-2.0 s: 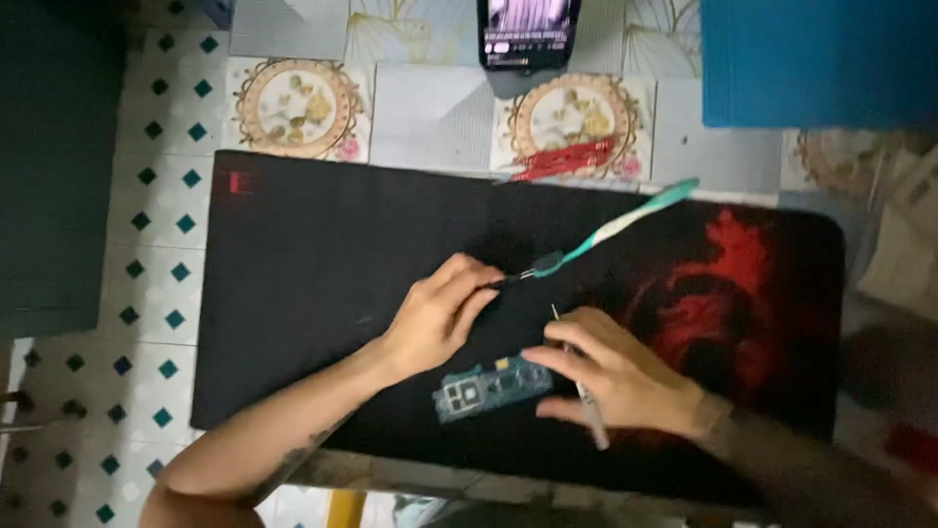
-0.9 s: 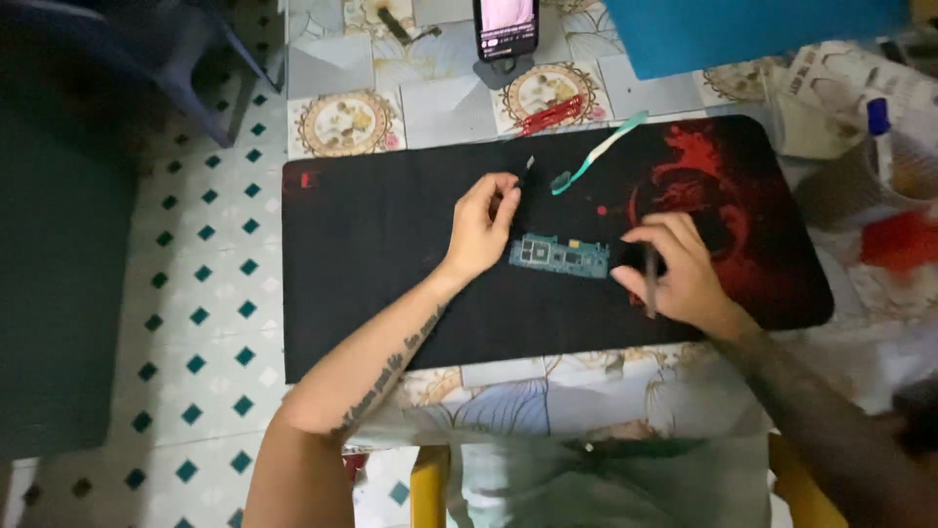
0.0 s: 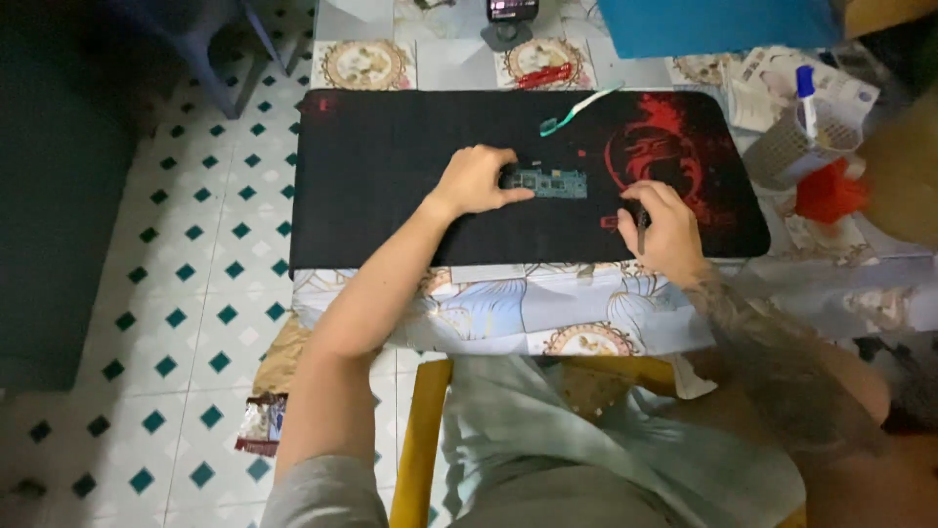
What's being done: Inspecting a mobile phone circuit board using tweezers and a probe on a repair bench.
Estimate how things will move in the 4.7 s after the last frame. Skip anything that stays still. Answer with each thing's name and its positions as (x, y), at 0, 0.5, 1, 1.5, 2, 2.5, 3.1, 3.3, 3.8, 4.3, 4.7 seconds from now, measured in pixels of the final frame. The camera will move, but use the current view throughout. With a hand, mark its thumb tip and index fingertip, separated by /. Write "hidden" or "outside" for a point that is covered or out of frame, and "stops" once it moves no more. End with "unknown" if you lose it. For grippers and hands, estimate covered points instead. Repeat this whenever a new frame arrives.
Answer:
blue phone circuit board: (547, 183) (556, 180) (551, 163) (551, 163) (552, 157) (558, 155) (558, 171) (568, 161) (571, 169) stops
silver perforated tweezers: (640, 224) (632, 221) (578, 151) (583, 154) (589, 146) (587, 150) (588, 161) (604, 152) (612, 130) (616, 145) (614, 149)
black tweezers: (513, 167) (527, 152) (523, 133) (525, 136) (520, 141) (525, 140) (524, 141) (524, 145) (531, 168) stops
left hand: (529, 194)/(513, 171) (537, 154)/(535, 151) (541, 131)/(539, 127) (554, 133)/(557, 126) (547, 137)/(545, 134) (549, 139)/(551, 134) (548, 143)/(548, 138) (550, 145)/(552, 142) (557, 162)/(562, 155) stops
right hand: (623, 210)/(624, 198) (609, 205)/(608, 189) (545, 135)/(544, 130) (551, 144)/(552, 150) (554, 153)/(556, 133) (556, 146)/(556, 142) (571, 201)/(579, 154) (569, 161)/(574, 138) (599, 114)/(581, 145) (589, 146)/(576, 144) (578, 156)/(578, 147)

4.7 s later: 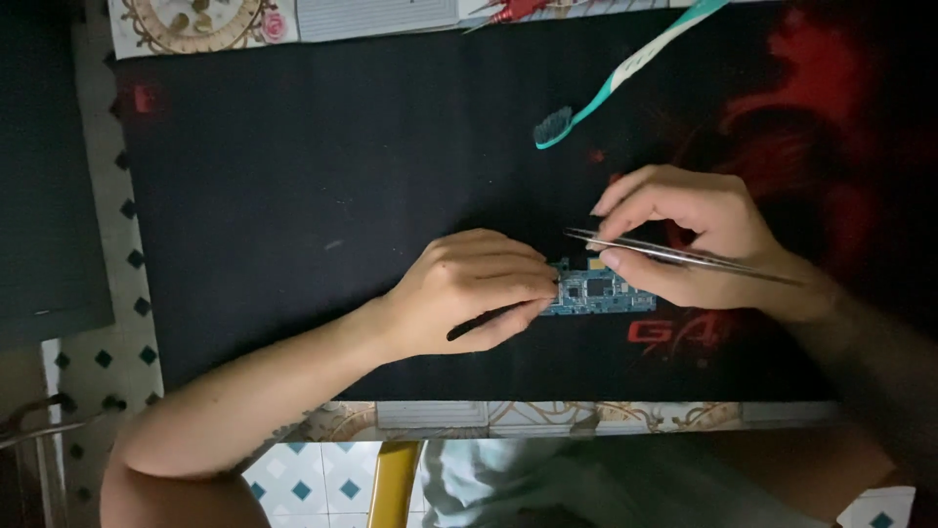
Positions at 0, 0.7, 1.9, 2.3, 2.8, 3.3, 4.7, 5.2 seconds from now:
silver perforated tweezers: (679, 257) (682, 282) (697, 284) (708, 257) (692, 253) (690, 263) (690, 285) (693, 287)
right hand: (602, 254)/(603, 236) (601, 288)/(606, 279) (605, 294)/(636, 297) (615, 262)/(609, 264) (597, 264)/(596, 246) (598, 257)/(607, 241) (595, 286)/(599, 287) (596, 288)/(607, 291)

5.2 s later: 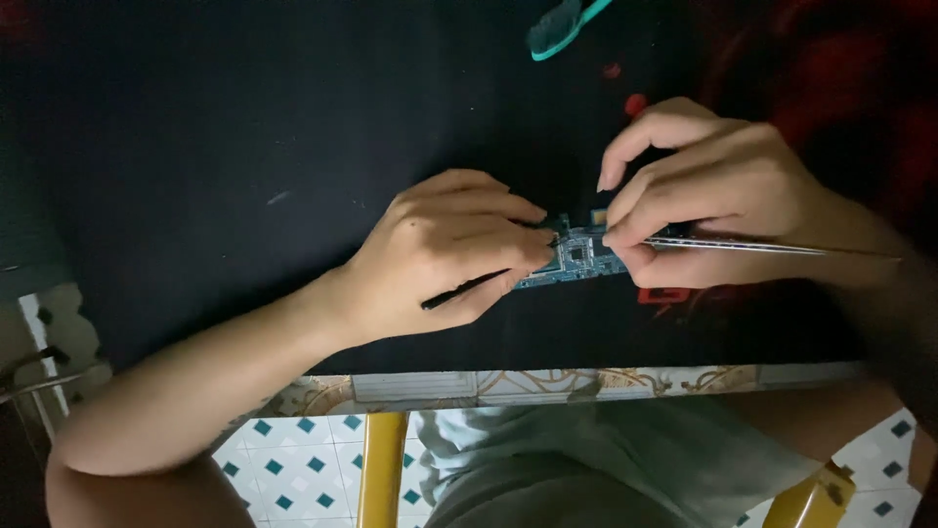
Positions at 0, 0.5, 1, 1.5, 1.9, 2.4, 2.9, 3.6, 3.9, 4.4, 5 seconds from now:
blue phone circuit board: (579, 254) (567, 229) (567, 217) (563, 217) (570, 224) (561, 235) (562, 223) (561, 220) (561, 222) (567, 234) (569, 251)
silver perforated tweezers: (733, 246) (695, 229) (707, 230) (701, 233) (705, 227) (697, 230) (695, 237) (693, 233) (693, 230) (712, 235) (718, 222)
black tweezers: (475, 283) hidden hidden hidden (441, 299) (429, 312) hidden hidden hidden (439, 306) (454, 305)
left hand: (527, 264)/(543, 261) (541, 260)/(542, 250) (542, 245)/(541, 240) (539, 247)/(539, 237) (537, 245)/(540, 248) (529, 259)/(533, 255) (540, 251)/(536, 245) (537, 249)/(537, 244) (538, 249)/(538, 243) (532, 263)/(538, 255) (519, 274)/(539, 271)
right hand: (606, 246)/(620, 251) (617, 253)/(622, 254) (598, 234)/(614, 243) (599, 250)/(600, 246) (617, 238)/(610, 251) (598, 247)/(594, 245) (602, 260)/(598, 249) (602, 250)/(603, 249) (599, 248)/(599, 250) (609, 245)/(628, 252) (611, 253)/(602, 243)

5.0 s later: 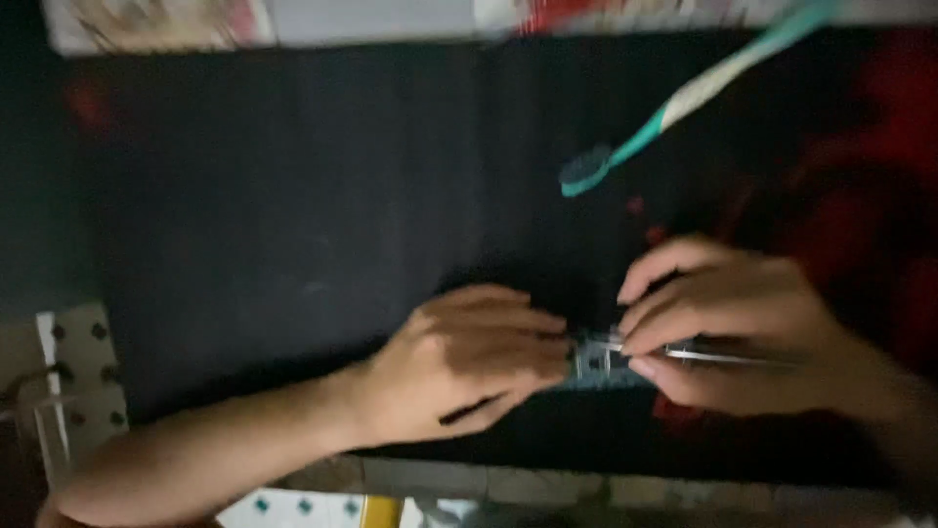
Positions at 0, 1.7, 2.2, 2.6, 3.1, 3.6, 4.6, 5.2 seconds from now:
blue phone circuit board: (594, 364) (587, 345) (586, 343) (587, 340) (584, 365) (589, 367) (600, 380) (626, 450)
silver perforated tweezers: (740, 358) hidden hidden hidden (738, 382) (748, 380) (803, 315) (842, 313)
black tweezers: (479, 406) (452, 399) (451, 397) (447, 403) (476, 410) (479, 409) (484, 405) (563, 411)
left hand: (544, 380)/(564, 380) (562, 353)/(559, 349) (561, 353)/(557, 344) (564, 355)/(560, 347) (543, 384)/(563, 380) (544, 390)/(567, 382) (553, 395)/(564, 391) (637, 398)/(646, 383)

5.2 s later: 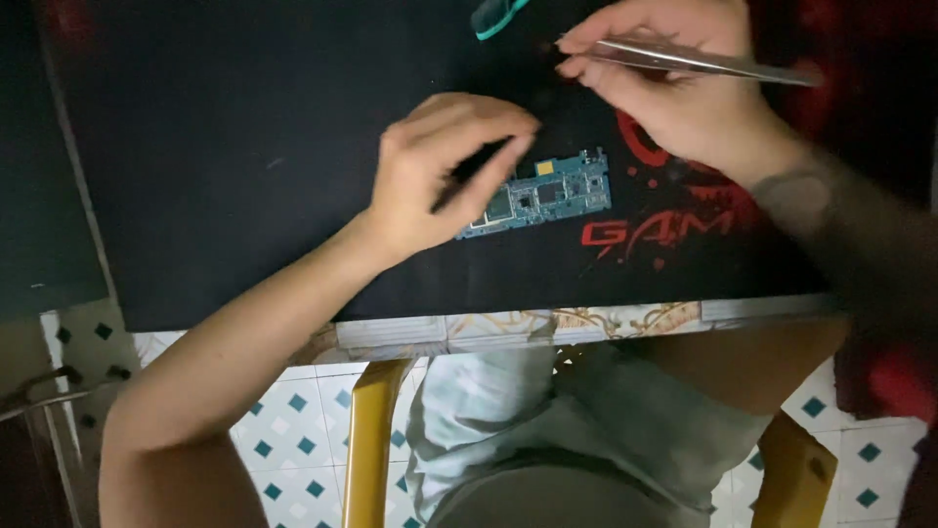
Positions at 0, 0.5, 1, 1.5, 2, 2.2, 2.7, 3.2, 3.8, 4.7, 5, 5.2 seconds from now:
blue phone circuit board: (526, 199) (536, 157) (542, 152) (552, 163) (549, 163) (549, 164) (549, 155) (549, 166) (546, 159) stops
silver perforated tweezers: (692, 62) (720, 65) (752, 101) (691, 161) (681, 175) (681, 178) (701, 174) (701, 169) (687, 161) (688, 175) stops
black tweezers: (469, 169) (474, 167) (470, 215) (476, 200) (476, 197) (475, 197) (473, 192) (468, 206) (480, 204) stops
left hand: (524, 141)/(532, 133) (528, 153)/(544, 145) (535, 189)/(547, 189) (538, 190)/(542, 194) (532, 182)/(536, 191) (533, 186)/(535, 192) (530, 180)/(531, 188) (531, 206)/(532, 206) (541, 200)/(537, 204) (534, 194)/(534, 198) stops
right hand: (579, 61)/(569, 43) (605, 98)/(606, 88) (647, 121)/(642, 105) (608, 200)/(601, 195) (586, 191)/(590, 202) (588, 192)/(588, 204) (593, 197)/(621, 206) (609, 209)/(612, 210) (606, 202)/(598, 198) (591, 201)/(603, 204) (587, 199)/(609, 206) (591, 200)/(617, 210)

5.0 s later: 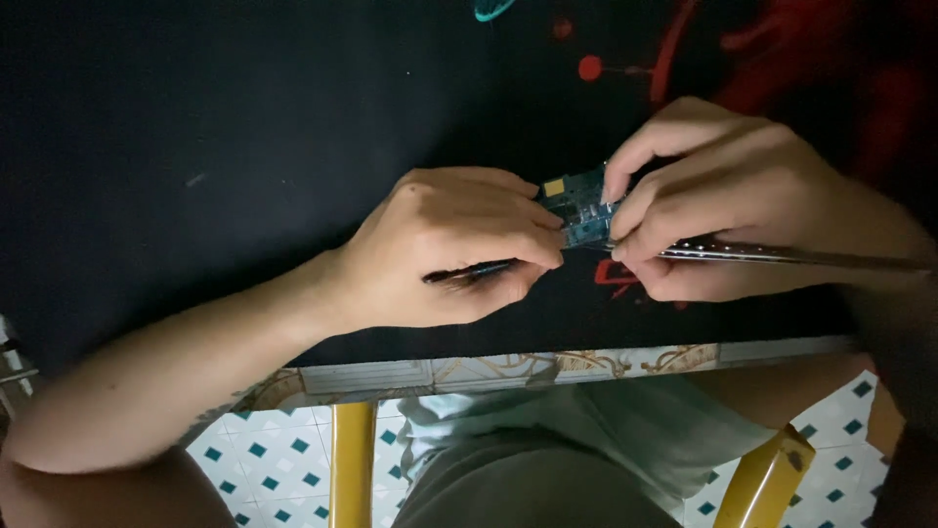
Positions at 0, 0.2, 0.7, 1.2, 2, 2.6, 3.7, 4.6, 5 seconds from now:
right hand: (617, 264)/(644, 274) (624, 271)/(655, 283) (628, 275)/(652, 285) (623, 262)/(655, 277) (625, 262)/(658, 278) (624, 262)/(654, 271) (619, 261)/(638, 272) (632, 275)/(666, 287) (637, 270)/(656, 285)

